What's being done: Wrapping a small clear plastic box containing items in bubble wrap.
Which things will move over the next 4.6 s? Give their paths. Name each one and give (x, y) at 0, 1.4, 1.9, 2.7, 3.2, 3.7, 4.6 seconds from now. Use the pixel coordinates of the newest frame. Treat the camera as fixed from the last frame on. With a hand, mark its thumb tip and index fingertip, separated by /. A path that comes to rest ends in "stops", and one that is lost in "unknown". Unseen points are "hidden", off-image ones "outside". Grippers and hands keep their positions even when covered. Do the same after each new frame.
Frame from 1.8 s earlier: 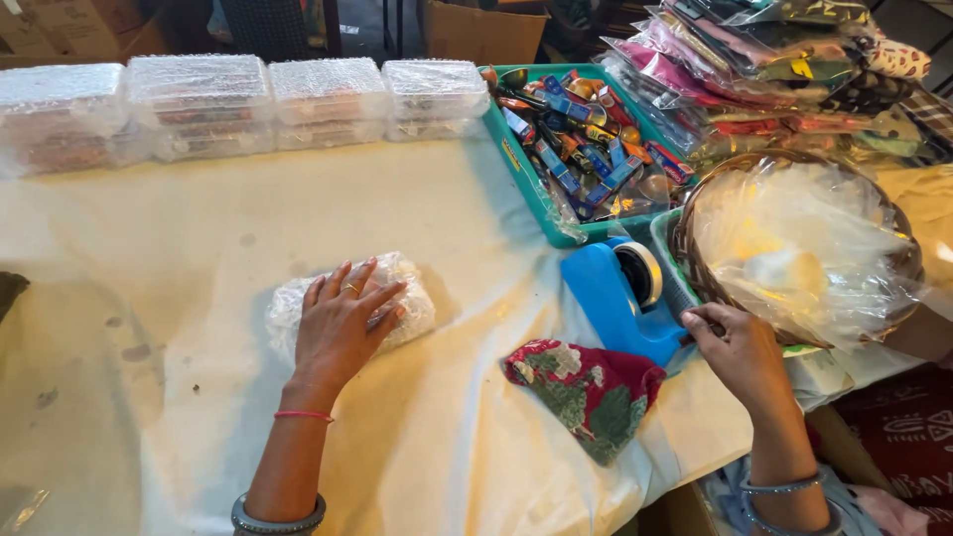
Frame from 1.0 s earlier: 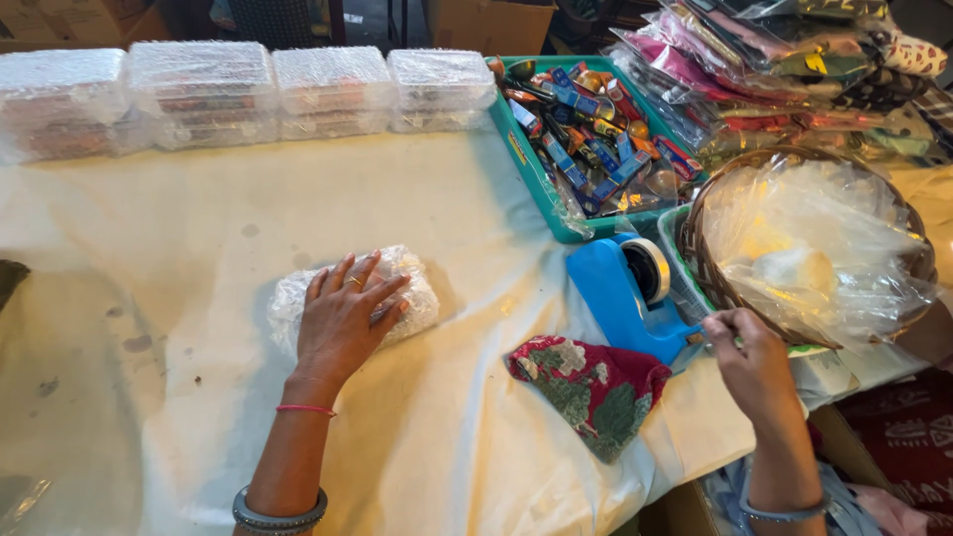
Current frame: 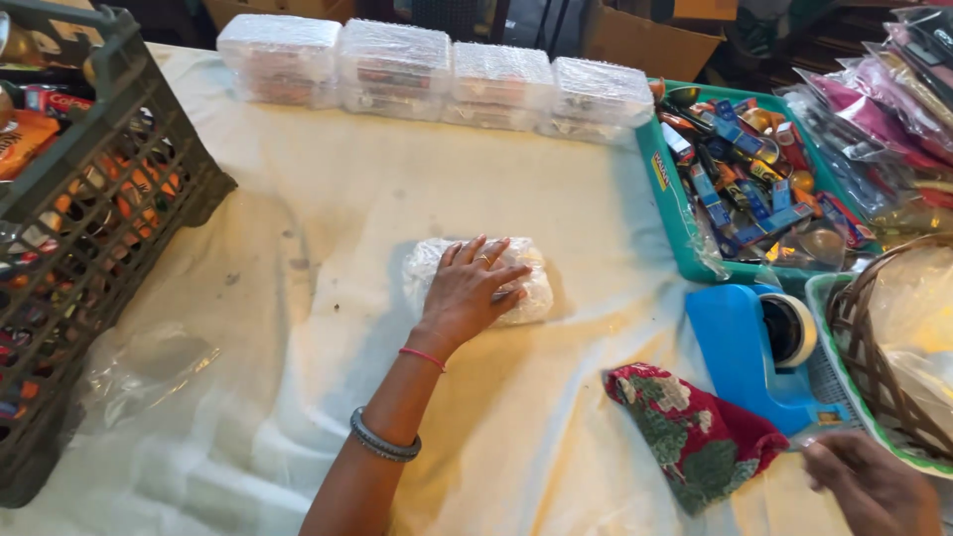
left hand: (522, 294)/(525, 270) (517, 297)/(510, 258) (516, 296)/(502, 272) (518, 295)/(502, 275) (521, 295)/(503, 253) (514, 288)/(507, 240) (435, 327)/(402, 225)
right hand: (818, 450)/(809, 446) (515, 279)/(522, 278) (514, 277)/(528, 276) (526, 277)/(555, 276) (562, 247)/(562, 261) (518, 323)/(529, 229) (516, 325)/(525, 232)

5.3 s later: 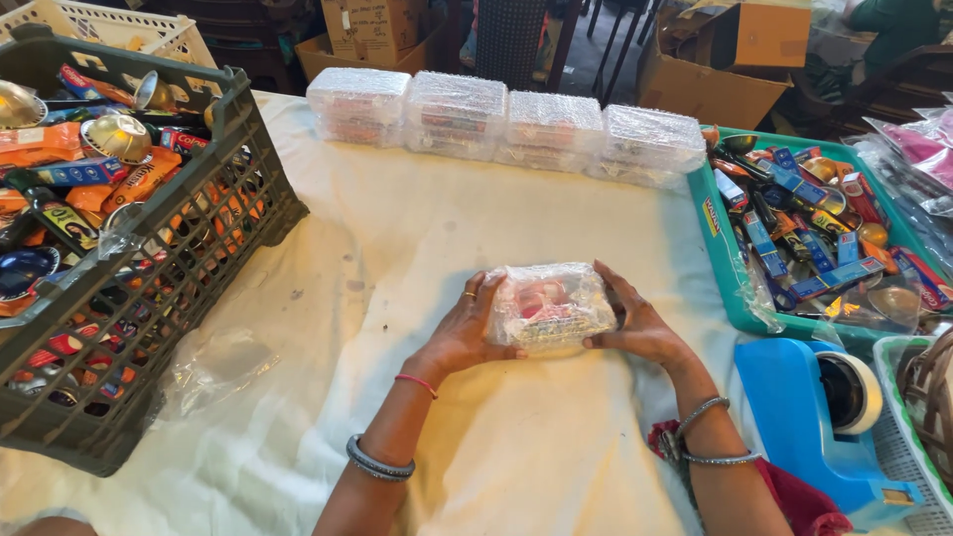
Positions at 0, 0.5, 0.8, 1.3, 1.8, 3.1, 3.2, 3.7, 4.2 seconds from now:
left hand: (523, 362)/(501, 271) (527, 361)/(507, 282) (524, 359)/(509, 287) (533, 361)/(512, 274) (528, 329)/(513, 281) (515, 318)/(516, 283) stops
right hand: (586, 347)/(597, 264) (569, 305)/(570, 267) (558, 320)/(537, 273) (556, 318)/(539, 296) (563, 313)/(546, 281) (530, 309)/(531, 297) (553, 299)/(555, 284) (829, 375)/(830, 362) (892, 459)/(902, 462)

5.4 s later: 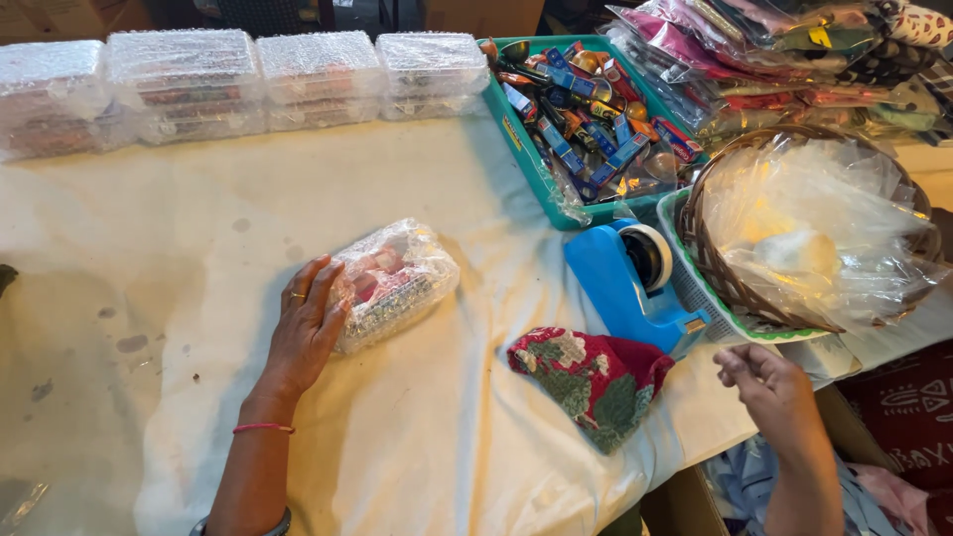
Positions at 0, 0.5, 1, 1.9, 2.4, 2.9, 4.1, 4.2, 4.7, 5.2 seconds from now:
bubble-wrapped clear plastic box: (384, 286) (393, 279) (391, 279) (384, 281) (383, 280) (395, 274) (388, 270) (387, 269) (392, 263) (339, 249)
left hand: (346, 304)/(338, 266) (356, 298)/(344, 263) (357, 298)/(345, 260) (356, 295)/(359, 260) (357, 296)/(358, 259) (356, 295)/(355, 257) (319, 269)/(328, 287) (329, 270)/(335, 280) (328, 267)/(319, 291) (282, 258)/(243, 222)
right hand: (727, 357)/(718, 363) (732, 363)/(738, 359) (494, 298)/(504, 299) (386, 260)/(396, 263) (383, 270)/(394, 255) (457, 230)/(469, 221) (388, 315)/(392, 265) (390, 303)/(402, 255) (408, 272)/(454, 215) (403, 283)/(429, 246)

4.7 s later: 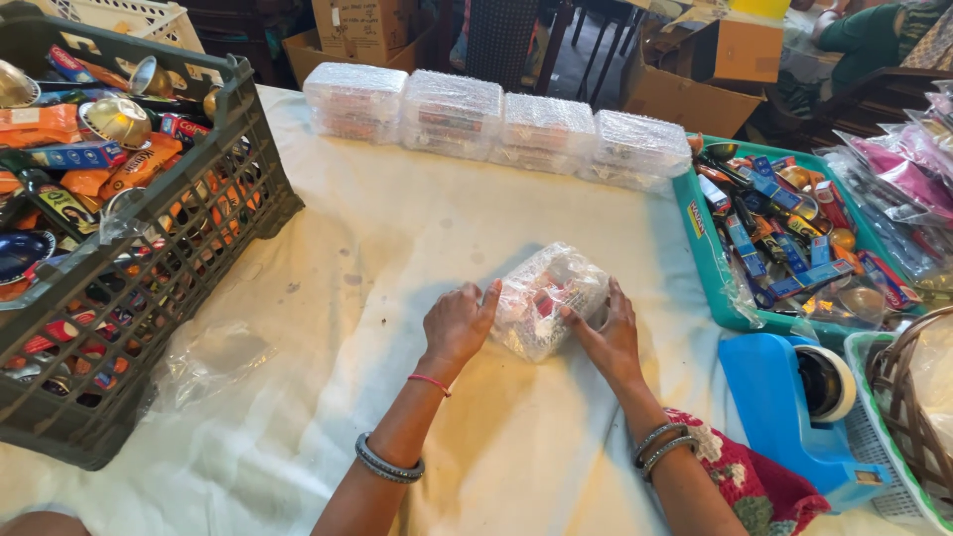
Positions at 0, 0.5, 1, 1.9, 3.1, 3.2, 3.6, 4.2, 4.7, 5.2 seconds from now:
bubble-wrapped clear plastic box: (548, 301) (515, 274) (552, 303) (579, 316) (572, 314) (572, 313) (572, 315) (575, 314) (576, 314) (585, 314)
left hand: (499, 285)/(479, 303) (478, 265)/(458, 229) (532, 306)/(514, 204) (570, 312)/(583, 285) (565, 311)/(582, 289) (568, 311)/(583, 286) (597, 335)/(584, 286) (578, 319)/(583, 293) (579, 317)/(581, 278) (576, 314)/(579, 280)
right hand: (560, 314)/(614, 278) (554, 321)/(583, 297) (602, 299)/(622, 274) (594, 322)/(595, 303) (596, 314)/(595, 308) (594, 315)/(592, 307) (594, 314)/(588, 305) (595, 313)/(585, 280) (595, 314)/(585, 293) (606, 313)/(622, 274)

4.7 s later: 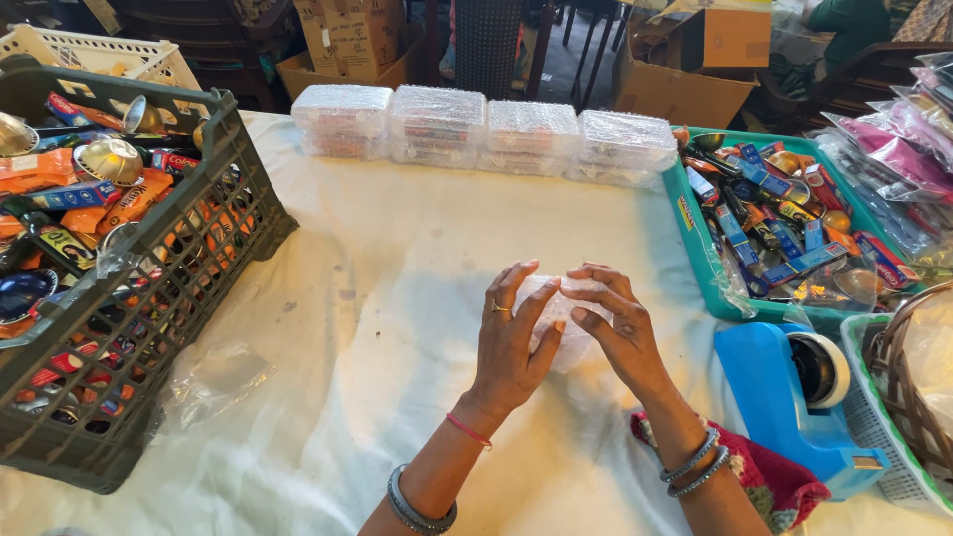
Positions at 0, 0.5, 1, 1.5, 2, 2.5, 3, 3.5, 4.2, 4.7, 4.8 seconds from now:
right hand: (576, 317)/(565, 296) (584, 316)/(598, 276) (901, 405)/(902, 393) (856, 436)/(859, 438) (877, 435)/(876, 439) (889, 510)/(879, 514) (889, 513)/(879, 522) (612, 314)/(613, 328) (574, 294)/(591, 303) (582, 313)/(592, 292) (581, 311)/(593, 300)

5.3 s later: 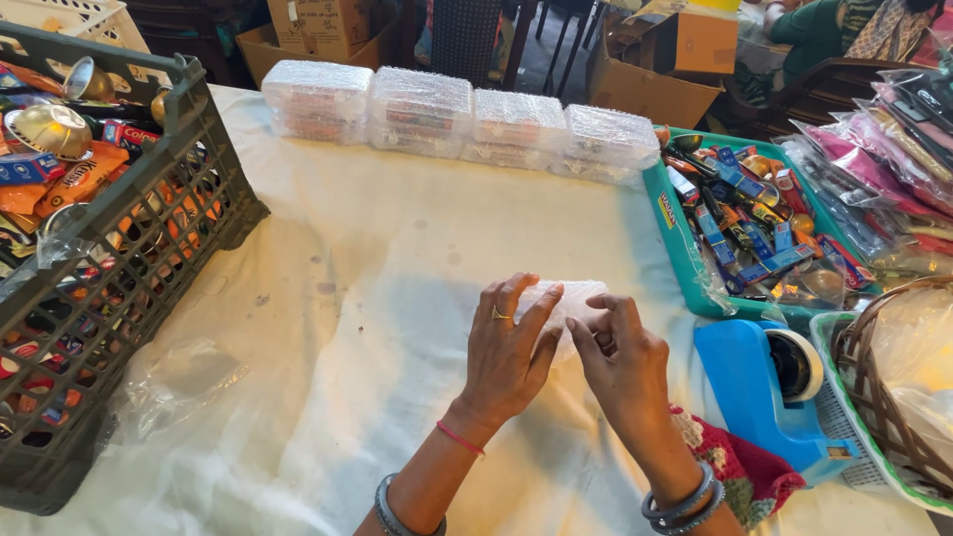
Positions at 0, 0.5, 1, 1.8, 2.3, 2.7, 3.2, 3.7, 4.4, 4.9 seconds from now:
left hand: (553, 327)/(557, 284) (551, 324)/(550, 281) (544, 326)/(524, 262) (545, 316)/(558, 286) (544, 314)/(552, 286) (529, 311)/(537, 285) stops
right hand: (572, 320)/(593, 308) (589, 333)/(626, 307) (572, 317)/(577, 281) (588, 310)/(592, 276) (589, 308)/(605, 262) (806, 391)/(823, 367) (845, 426)/(840, 421) (852, 431)/(853, 433) (855, 507)/(849, 503) (592, 313)/(599, 320)

